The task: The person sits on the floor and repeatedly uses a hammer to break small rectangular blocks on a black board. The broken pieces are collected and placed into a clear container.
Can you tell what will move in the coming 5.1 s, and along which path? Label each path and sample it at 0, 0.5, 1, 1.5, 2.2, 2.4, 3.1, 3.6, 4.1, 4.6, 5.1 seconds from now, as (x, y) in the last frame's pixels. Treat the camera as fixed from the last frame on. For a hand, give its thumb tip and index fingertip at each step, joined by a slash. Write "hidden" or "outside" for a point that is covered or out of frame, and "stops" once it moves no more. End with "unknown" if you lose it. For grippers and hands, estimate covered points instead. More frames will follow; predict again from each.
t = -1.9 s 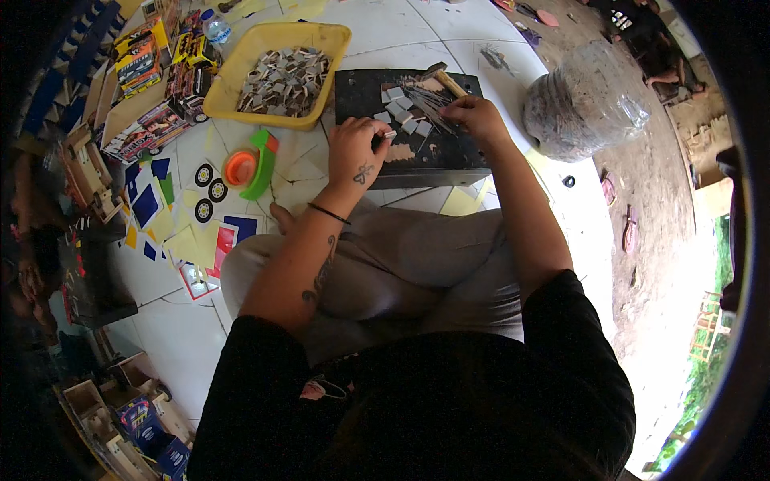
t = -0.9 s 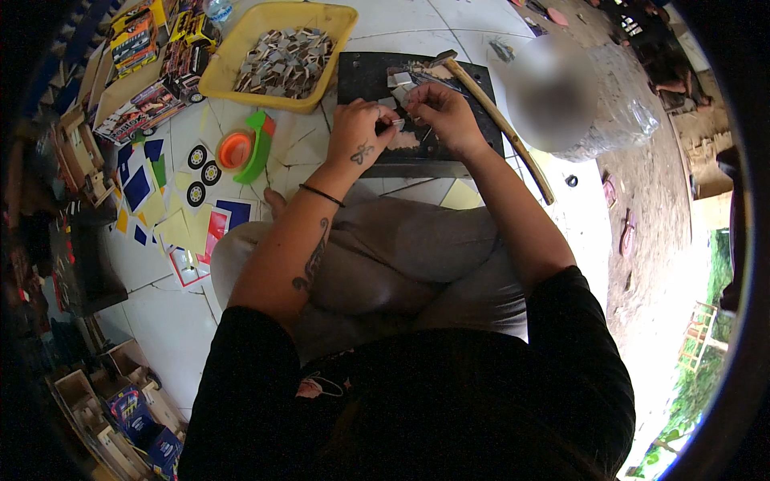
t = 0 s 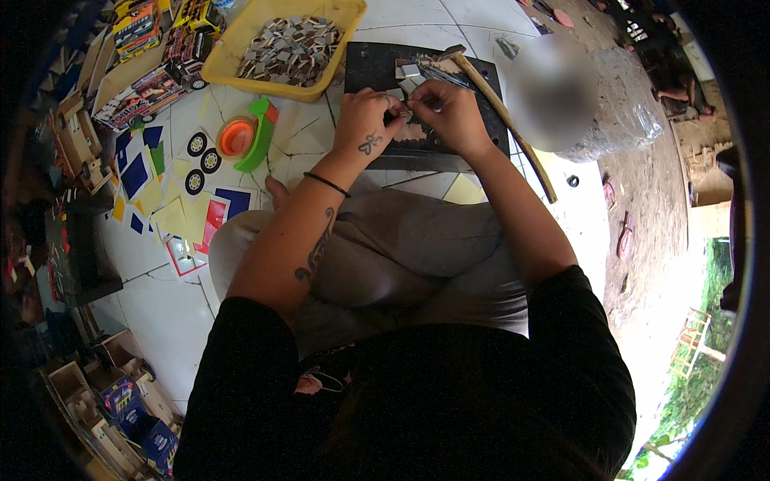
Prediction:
wooden-handled hammer: (504, 115) (505, 114) (487, 143) (486, 147) (495, 142) (489, 149) (515, 111) (510, 119) stops
small grey square block: (403, 111) (407, 108) (407, 106) (408, 108) (408, 108) (408, 108) (342, 73) hidden hidden hidden hidden
small grey square block: hidden hidden hidden hidden hidden hidden hidden (398, 75) (398, 104) stops
thin metal nail: hidden hidden hidden hidden hidden hidden hidden hidden (433, 77) (407, 103) (415, 87)
left hand: (403, 120)/(397, 111) (413, 111)/(407, 109) (413, 109)/(407, 109) (412, 112)/(405, 111) (411, 113)/(404, 113) (411, 111)/(405, 108) (345, 74)/(341, 68) (409, 79)/(397, 61) (395, 108)/(393, 98) (397, 116)/(393, 109) (401, 110)/(400, 96)
right hand: (413, 103)/(414, 97) (512, 141)/(517, 104) (521, 211)/(520, 175) (529, 222)/(528, 185) (534, 219)/(534, 182) (530, 219)/(528, 183) (525, 142)/(527, 124) (451, 101)/(446, 89) (438, 86)/(434, 82) (414, 99)/(413, 93) (422, 93)/(417, 83)

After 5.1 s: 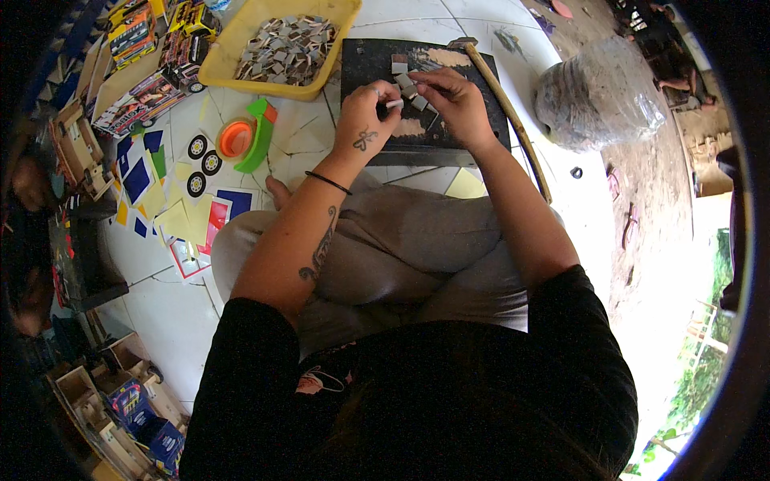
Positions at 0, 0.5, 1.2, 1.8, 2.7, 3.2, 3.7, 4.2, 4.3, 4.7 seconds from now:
wooden-handled hammer: (510, 111) (510, 111) (510, 111) (510, 111) (530, 104) (494, 147) (514, 141) (515, 118) (531, 126) (531, 126)
small grey square block: (395, 103) (400, 104) (401, 104) (401, 105) (402, 96) (401, 96) (401, 96) (409, 101) (415, 111) (418, 99)
thin metal nail: (413, 82) (408, 92) (403, 95) (403, 95) (414, 93) (414, 93) (414, 94) (420, 94) (424, 104) (425, 93)
left hand: (399, 105)/(397, 91) (398, 110)/(392, 98) (400, 110)/(393, 101) (400, 111)/(392, 100) (407, 101)/(400, 102) (406, 100)/(399, 102) (404, 101)/(400, 101) (416, 107)/(408, 110) (422, 114)/(413, 114) (424, 105)/(419, 106)
right hand: (420, 88)/(414, 78) (414, 90)/(416, 86) (411, 92)/(413, 87) (411, 92)/(412, 87) (541, 156)/(541, 132) (516, 217)/(520, 179) (526, 205)/(535, 166) (527, 148)/(534, 129) (501, 128)/(510, 100) (427, 93)/(426, 93)

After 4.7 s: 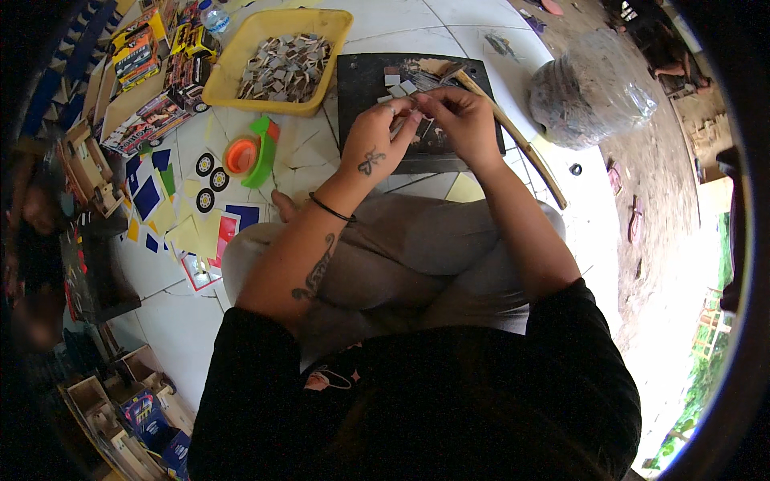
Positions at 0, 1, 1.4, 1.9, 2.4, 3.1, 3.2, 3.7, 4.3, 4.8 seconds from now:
wooden-handled hammer: (510, 127) (510, 127) (510, 127) (510, 127) (504, 119) (450, 186) (440, 185) (428, 185) stops
small grey square block: (413, 108) (423, 116) (428, 114) (409, 201) stops
thin metal nail: (416, 102) (432, 101) (433, 98) (436, 98) (403, 119) (385, 145) stops
left hand: (416, 114)/(412, 116) (423, 120)/(421, 128) (427, 112)/(425, 112) (425, 115)/(432, 121) (401, 127)/(411, 139) (384, 151)/(391, 159) stops
right hand: (418, 102)/(418, 103) (435, 97)/(427, 111) (436, 93)/(433, 106) (442, 92)/(441, 102) (495, 125)/(505, 88) (478, 228)/(473, 188) (470, 230)/(463, 189) (461, 228)/(455, 186) (463, 240)/(458, 199) (458, 225)/(451, 182)

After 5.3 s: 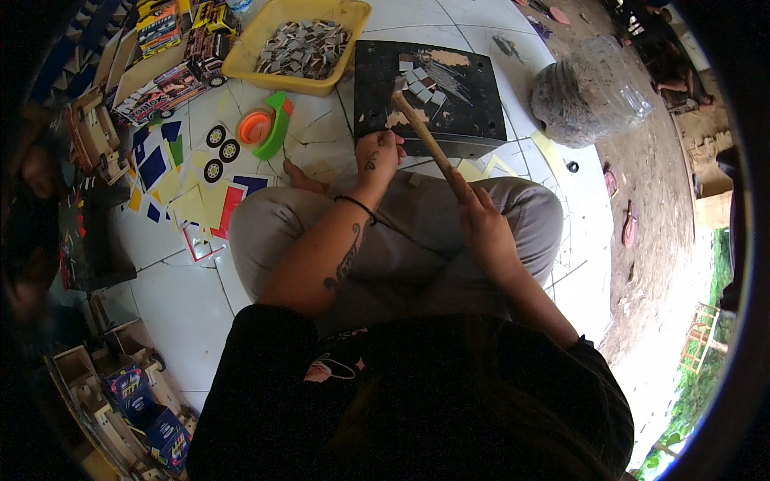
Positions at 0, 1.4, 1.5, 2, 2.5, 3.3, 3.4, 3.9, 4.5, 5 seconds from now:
wooden-handled hammer: (437, 152) (515, 109) (513, 108) (448, 152) (506, 103) (501, 109) stops
small grey square block: (414, 180) (414, 180) (414, 180) (414, 180) (414, 180) (414, 180) (414, 180) (411, 148) (406, 101) (410, 108)
thin metal nail: (392, 124) (394, 130) (394, 125) (394, 126) (394, 125) (365, 60) stops
thin metal nail: hidden hidden hidden hidden hidden hidden hidden hidden (440, 85) (415, 98)
left hand: (389, 131)/(401, 144) (391, 135)/(401, 144) (393, 132)/(402, 140) (393, 132)/(401, 140) (393, 130)/(402, 140) (368, 77)/(358, 77) (381, 114)/(377, 103) (411, 186)/(414, 178) (404, 104)/(402, 97) (408, 113)/(406, 105)
right hand: (467, 212)/(458, 167) (531, 139)/(527, 113) (535, 141)/(530, 116) (486, 203)/(472, 162) (519, 126)/(519, 114) (451, 98)/(460, 95) (451, 96)/(459, 94) (462, 94)/(465, 91) (441, 82)/(438, 79) (421, 94)/(423, 91)

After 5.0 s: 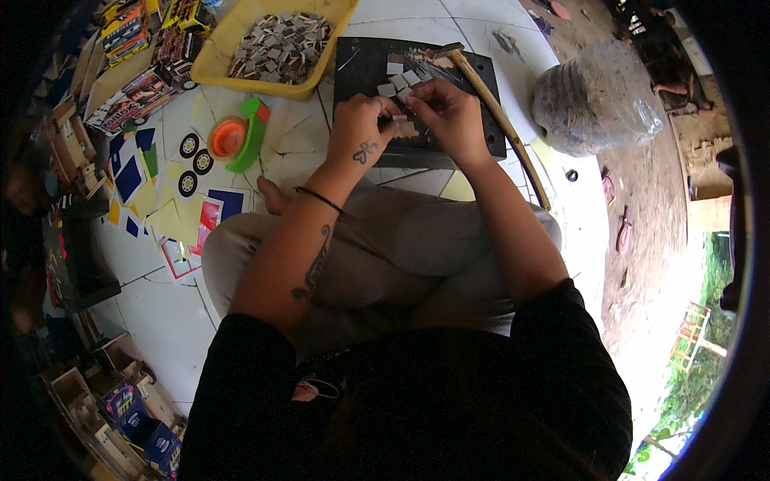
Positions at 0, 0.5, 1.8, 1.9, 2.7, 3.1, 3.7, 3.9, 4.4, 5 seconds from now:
wooden-handled hammer: (502, 117) (502, 117) (502, 117) (502, 119) (484, 165) (491, 155) (519, 115) (502, 113) (513, 128) (513, 128)
small grey square block: (398, 118) (399, 117) (399, 112) (400, 113) (400, 112) (400, 111) (400, 108) (406, 111) (407, 109) (417, 104)
thin metal nail: (404, 107) (403, 108) (408, 105) (409, 107) (409, 107) (409, 106) (411, 101) (412, 99) (414, 94) (426, 92)
left hand: (396, 123)/(393, 114) (395, 123)/(391, 111) (403, 115)/(399, 110) (402, 114)/(399, 110) (400, 113)/(397, 111) (401, 113)/(396, 112) (406, 110)/(402, 107) (411, 114)/(407, 111) (412, 112)/(407, 112) (412, 108)/(411, 109)
right hand: (411, 102)/(414, 98) (411, 107)/(416, 100) (434, 109)/(438, 85) (499, 146)/(510, 98) (512, 247)/(520, 206) (513, 250)/(521, 213) (536, 155)/(540, 134) (523, 157)/(527, 135) (418, 83)/(419, 84) (437, 84)/(428, 95)

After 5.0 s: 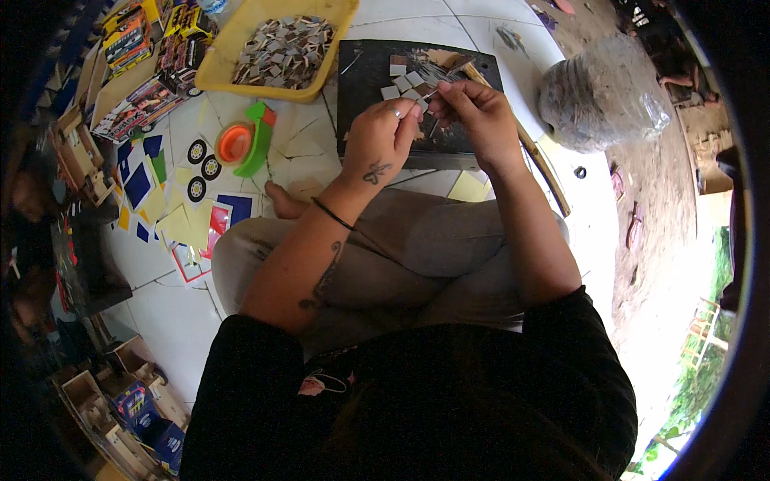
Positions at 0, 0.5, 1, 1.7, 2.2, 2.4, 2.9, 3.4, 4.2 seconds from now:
wooden-handled hammer: (520, 127) (520, 127) (520, 127) (520, 127) (520, 127) (520, 127) (520, 127) (525, 124) (477, 161)
small grey square block: (420, 106) (422, 112) (393, 115) (398, 121) (399, 121) (398, 121) (399, 113) stops
thin metal nail: (430, 94) (434, 97) (417, 93) (407, 106) (400, 110) (400, 111) (407, 108) stops
left hand: (416, 110)/(415, 111) (420, 112)/(420, 120) (398, 117)/(398, 99) (402, 127)/(395, 115) (405, 128)/(393, 115) (406, 128)/(391, 116) (402, 116)/(397, 113) stops
right hand: (439, 85)/(431, 97) (447, 88)/(434, 102) (421, 90)/(427, 86) (416, 102)/(418, 98) (408, 109)/(411, 105) (405, 110)/(409, 106) (485, 120)/(487, 83) (535, 164)/(532, 134) (506, 204)/(507, 170)

